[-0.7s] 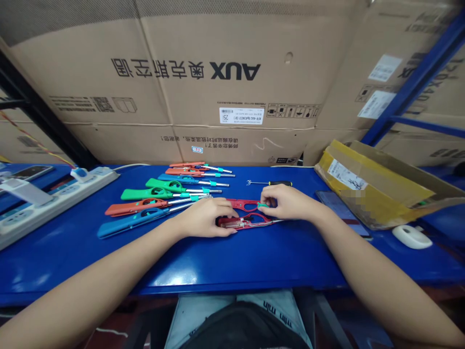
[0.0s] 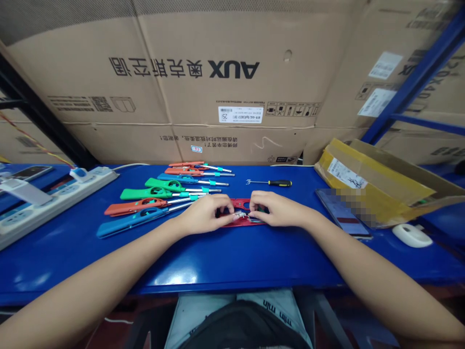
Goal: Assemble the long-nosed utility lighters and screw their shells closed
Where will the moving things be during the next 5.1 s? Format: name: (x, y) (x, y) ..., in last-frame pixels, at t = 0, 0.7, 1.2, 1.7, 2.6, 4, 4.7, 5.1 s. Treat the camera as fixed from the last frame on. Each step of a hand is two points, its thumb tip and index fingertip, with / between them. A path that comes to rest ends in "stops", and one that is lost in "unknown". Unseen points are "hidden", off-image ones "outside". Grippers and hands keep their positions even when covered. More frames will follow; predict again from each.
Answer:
red lighter shell cover half: (240, 204) (240, 204) (242, 201) (240, 201) (242, 194) stops
green lighter trigger: (262, 210) (262, 209) (262, 209) (264, 211) (263, 201) (254, 196) (263, 200) (263, 200)
metal lighter nozzle with wires: (278, 216) (278, 215) (290, 215) stops
clear lighter fuel tank: (236, 215) (236, 208) (232, 208) (233, 210) (233, 210) (231, 205) hidden hidden
left hand: (237, 217)/(232, 216) (236, 227)/(235, 219) (227, 202)/(231, 205) (226, 205)/(226, 207) (231, 197)/(228, 198) (226, 206)/(236, 203) (256, 198)/(259, 197) (261, 203)/(261, 197)
right hand: (251, 215)/(253, 215) (284, 218)/(287, 215) (262, 201)/(272, 206) (257, 207)/(267, 207) (265, 198)/(267, 199) (255, 201)/(256, 202) (273, 192)/(284, 200) (274, 192)/(284, 200)

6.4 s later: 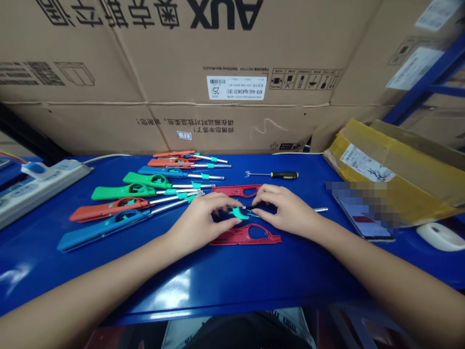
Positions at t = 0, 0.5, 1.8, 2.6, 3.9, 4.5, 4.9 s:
red lighter shell base half: (243, 236) (243, 236) (261, 237) (244, 223) (231, 225) (233, 227) (230, 228)
green lighter trigger: (240, 213) (242, 212) (290, 208) (289, 202) (279, 212) (260, 201) (253, 205)
metal lighter nozzle with wires: (318, 210) (318, 210) (292, 224) (281, 218) (271, 221) stops
left hand: (239, 220)/(244, 208) (242, 218)/(246, 207) (260, 231)/(262, 225) (241, 232)/(245, 218) (234, 231)/(242, 221) (237, 222)/(242, 221) (234, 216)/(241, 210)
right hand: (254, 211)/(253, 209) (251, 203)/(250, 203) (292, 214)/(286, 219) (280, 226)/(283, 220) (271, 225)/(274, 225) (258, 208)/(245, 198) (253, 212)/(247, 203)

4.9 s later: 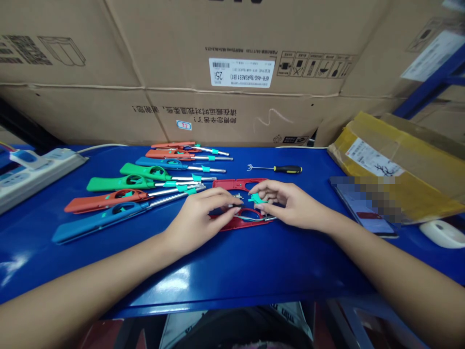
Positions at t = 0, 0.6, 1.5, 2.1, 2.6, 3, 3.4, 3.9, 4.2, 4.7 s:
green lighter trigger: (256, 199) (251, 208) (248, 207) (248, 210) (249, 204) (251, 206) (249, 209) (250, 212) stops
right hand: (257, 206)/(250, 196) (251, 217)/(245, 205) (250, 218)/(243, 204) (251, 219)/(238, 206) (251, 213)/(245, 200) (251, 215)/(250, 203) (250, 218)/(248, 207) (249, 214)/(249, 211) stops

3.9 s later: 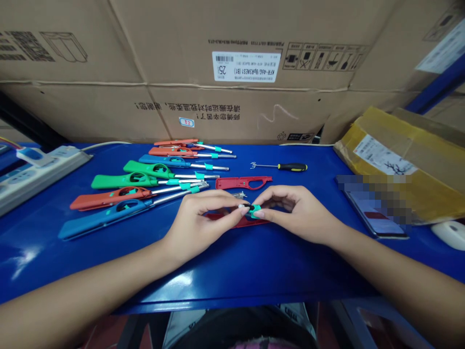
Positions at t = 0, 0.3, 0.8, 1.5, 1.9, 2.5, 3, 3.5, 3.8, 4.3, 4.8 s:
green lighter trigger: (255, 210) (255, 212) (255, 213) (252, 212) (247, 214) (244, 218) (248, 216) stops
small black piezo igniter: (250, 207) (250, 209) (250, 209) (243, 210) (240, 212) hidden hidden hidden hidden hidden hidden
left hand: (245, 211)/(250, 208) (245, 212)/(247, 210) (247, 212)/(249, 212) (236, 215)/(240, 219) (233, 216)/(238, 219) (232, 232)/(238, 221) (232, 229)/(236, 222) stops
right hand: (254, 213)/(254, 209) (254, 214)/(255, 212) (256, 213)/(253, 212) (251, 211)/(250, 209) (247, 212)/(246, 211) (245, 214)/(242, 214) (257, 206)/(250, 210) (260, 216)/(262, 223) (260, 219)/(263, 225) (262, 220)/(265, 225) (259, 221)/(260, 225)

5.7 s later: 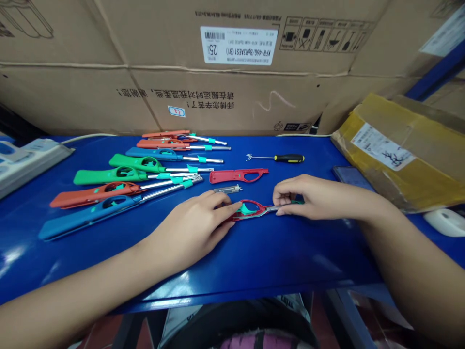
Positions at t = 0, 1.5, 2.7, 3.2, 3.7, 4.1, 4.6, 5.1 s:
red lighter shell base half: (238, 213) (239, 215) (239, 215) (235, 215) (248, 212) (247, 212) stops
metal lighter nozzle with wires: (276, 207) (276, 208) (276, 208) (281, 210) (290, 211) (289, 211) (285, 210) (285, 214)
left hand: (232, 220)/(244, 207) (232, 220)/(246, 207) (232, 220)/(246, 208) (241, 227)/(247, 206) (268, 213)/(267, 210) (269, 212)/(268, 212) (267, 209)/(269, 213) (268, 214)/(270, 216)
right hand: (278, 213)/(284, 212) (273, 208)/(279, 212) (273, 207)/(284, 208) (273, 205)/(290, 213) (273, 205)/(293, 213) (271, 205)/(293, 213) (273, 205)/(289, 213) (272, 210)/(292, 216)

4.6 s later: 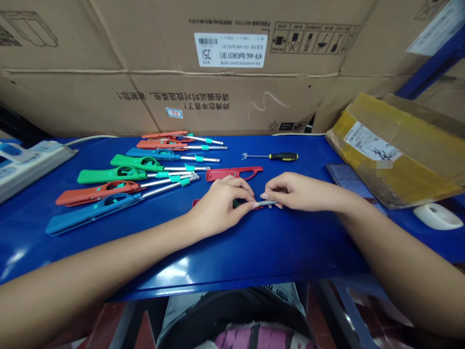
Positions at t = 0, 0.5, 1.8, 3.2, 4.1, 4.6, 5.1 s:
red lighter shell base half: (237, 206) (237, 208) (236, 208) (233, 205) (231, 203) stops
left hand: (258, 204)/(260, 208) (259, 208)/(261, 211) (259, 206)/(258, 206) (256, 201)/(256, 205) (256, 203)/(257, 210) (257, 201)/(259, 209) (241, 217)/(246, 188)
right hand: (264, 200)/(279, 207) (263, 204)/(282, 210) (260, 197)/(277, 207) (261, 208)/(269, 210) (259, 211)/(267, 210) (258, 211)/(266, 211) (261, 207)/(265, 207)

